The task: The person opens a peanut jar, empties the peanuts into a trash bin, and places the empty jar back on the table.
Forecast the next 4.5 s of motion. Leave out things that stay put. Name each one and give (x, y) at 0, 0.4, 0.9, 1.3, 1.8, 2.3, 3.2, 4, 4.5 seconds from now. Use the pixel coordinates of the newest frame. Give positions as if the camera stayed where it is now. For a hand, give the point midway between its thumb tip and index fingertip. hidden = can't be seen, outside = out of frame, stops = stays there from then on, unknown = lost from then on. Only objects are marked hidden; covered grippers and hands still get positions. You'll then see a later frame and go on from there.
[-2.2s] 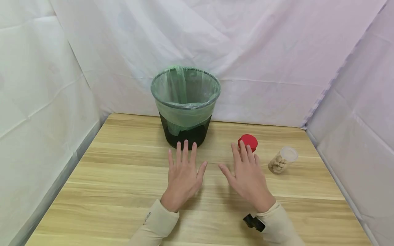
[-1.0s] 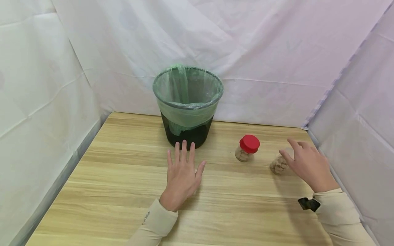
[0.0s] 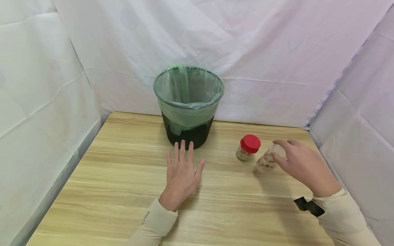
slim clear plastic jar: (268, 161) (244, 156) (217, 153) (211, 157) stops
translucent white lid: (278, 151) (254, 150) (230, 147) (222, 151) (219, 150) (219, 151) stops
left hand: (197, 152) (201, 150) (215, 155) (213, 156) (210, 154) stops
right hand: (274, 149) (250, 148) (224, 146) (216, 151) (217, 148) (216, 152) (218, 153) (218, 151) (218, 156)

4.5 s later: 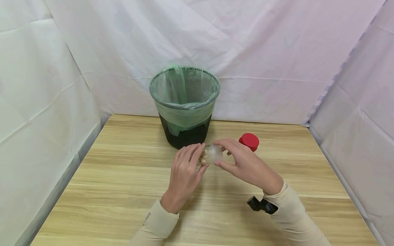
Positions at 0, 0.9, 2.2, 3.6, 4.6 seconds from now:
slim clear plastic jar: (206, 155) (205, 156) (207, 157) (205, 157) (190, 150)
translucent white lid: (216, 153) (216, 153) (218, 155) (220, 156) (279, 151)
left hand: (206, 156) (206, 156) (208, 157) (206, 157) (191, 150)
right hand: (214, 155) (214, 154) (215, 156) (217, 156) (275, 150)

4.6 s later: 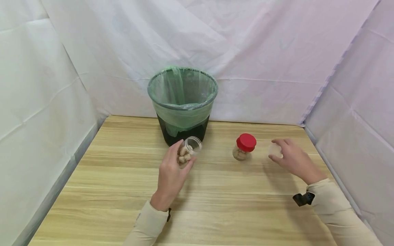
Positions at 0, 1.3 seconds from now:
slim clear plastic jar: (188, 150) (137, 119)
translucent white lid: (276, 151) (275, 170)
left hand: (189, 151) (137, 118)
right hand: (272, 150) (264, 124)

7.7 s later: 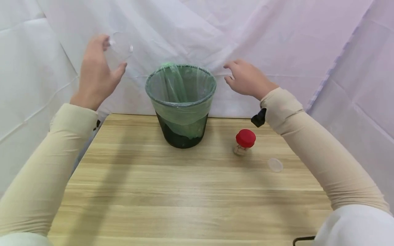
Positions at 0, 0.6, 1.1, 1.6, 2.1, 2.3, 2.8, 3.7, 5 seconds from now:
slim clear plastic jar: hidden (130, 108) (135, 131) (134, 136) stops
wide clear plastic jar: (241, 146) (241, 146) (241, 146) (241, 146) (241, 146) (241, 146) (240, 147) (208, 149) (204, 151)
red lid: (246, 138) (246, 138) (246, 138) (246, 138) (246, 138) (246, 138) (244, 139) (219, 143) (214, 146)

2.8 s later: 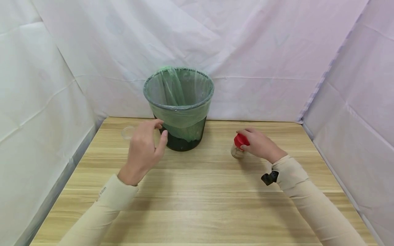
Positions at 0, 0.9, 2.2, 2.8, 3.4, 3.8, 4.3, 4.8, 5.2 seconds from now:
wide clear plastic jar: (238, 150) (206, 152) (202, 154) (201, 154) (201, 153) (200, 152) (200, 152) (198, 148) (196, 146)
red lid: (242, 141) (218, 146) (213, 149) (212, 148) (212, 149) (211, 149) (211, 149) (213, 145) (229, 136)
left hand: (163, 127) (204, 148) (208, 150) (207, 151) (206, 151) (204, 150) (203, 147) (201, 148) (195, 147)
right hand: (240, 139) (214, 145) (211, 147) (209, 147) (210, 146) (209, 150) (209, 143) (210, 144) (227, 136)

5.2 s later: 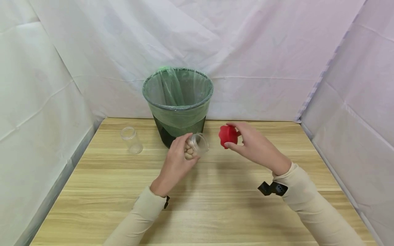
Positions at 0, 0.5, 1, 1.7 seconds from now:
wide clear plastic jar: (195, 146) (188, 146) (184, 145) (164, 128)
red lid: (228, 136) (248, 138) (251, 152) (254, 157)
left hand: (195, 147) (189, 146) (184, 145) (163, 128)
right hand: (226, 136) (246, 136) (250, 150) (251, 144)

